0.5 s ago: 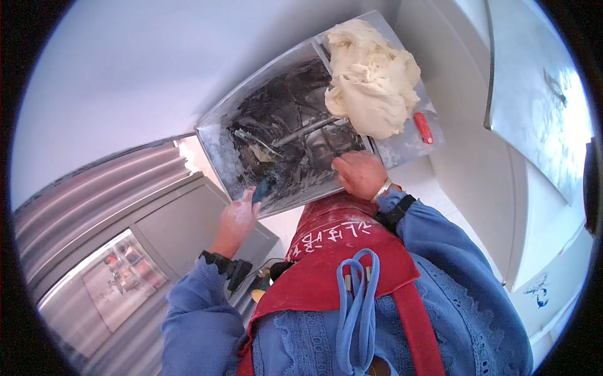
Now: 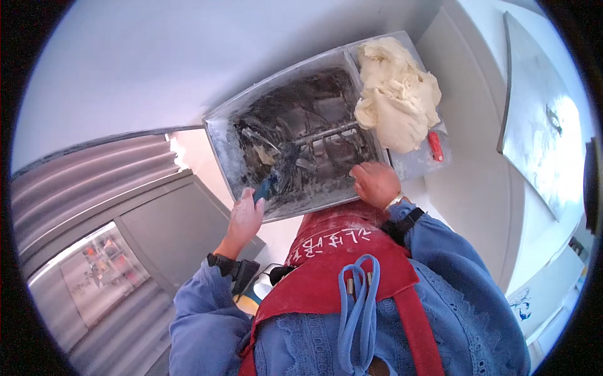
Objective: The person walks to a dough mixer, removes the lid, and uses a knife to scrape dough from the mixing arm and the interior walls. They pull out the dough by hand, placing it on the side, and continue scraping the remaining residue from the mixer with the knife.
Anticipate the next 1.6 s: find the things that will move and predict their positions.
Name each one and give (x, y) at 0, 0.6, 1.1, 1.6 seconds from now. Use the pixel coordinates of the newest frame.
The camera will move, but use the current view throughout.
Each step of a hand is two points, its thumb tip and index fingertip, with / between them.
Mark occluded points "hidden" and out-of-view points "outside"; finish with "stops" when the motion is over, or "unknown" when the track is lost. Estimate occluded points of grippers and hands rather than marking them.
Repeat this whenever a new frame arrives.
teal-handled knife: (276, 173) (282, 141) (291, 147) (270, 150)
left hand: (261, 200)/(253, 188) (272, 149)/(275, 145) (284, 159)/(282, 154) (262, 162)/(264, 154)

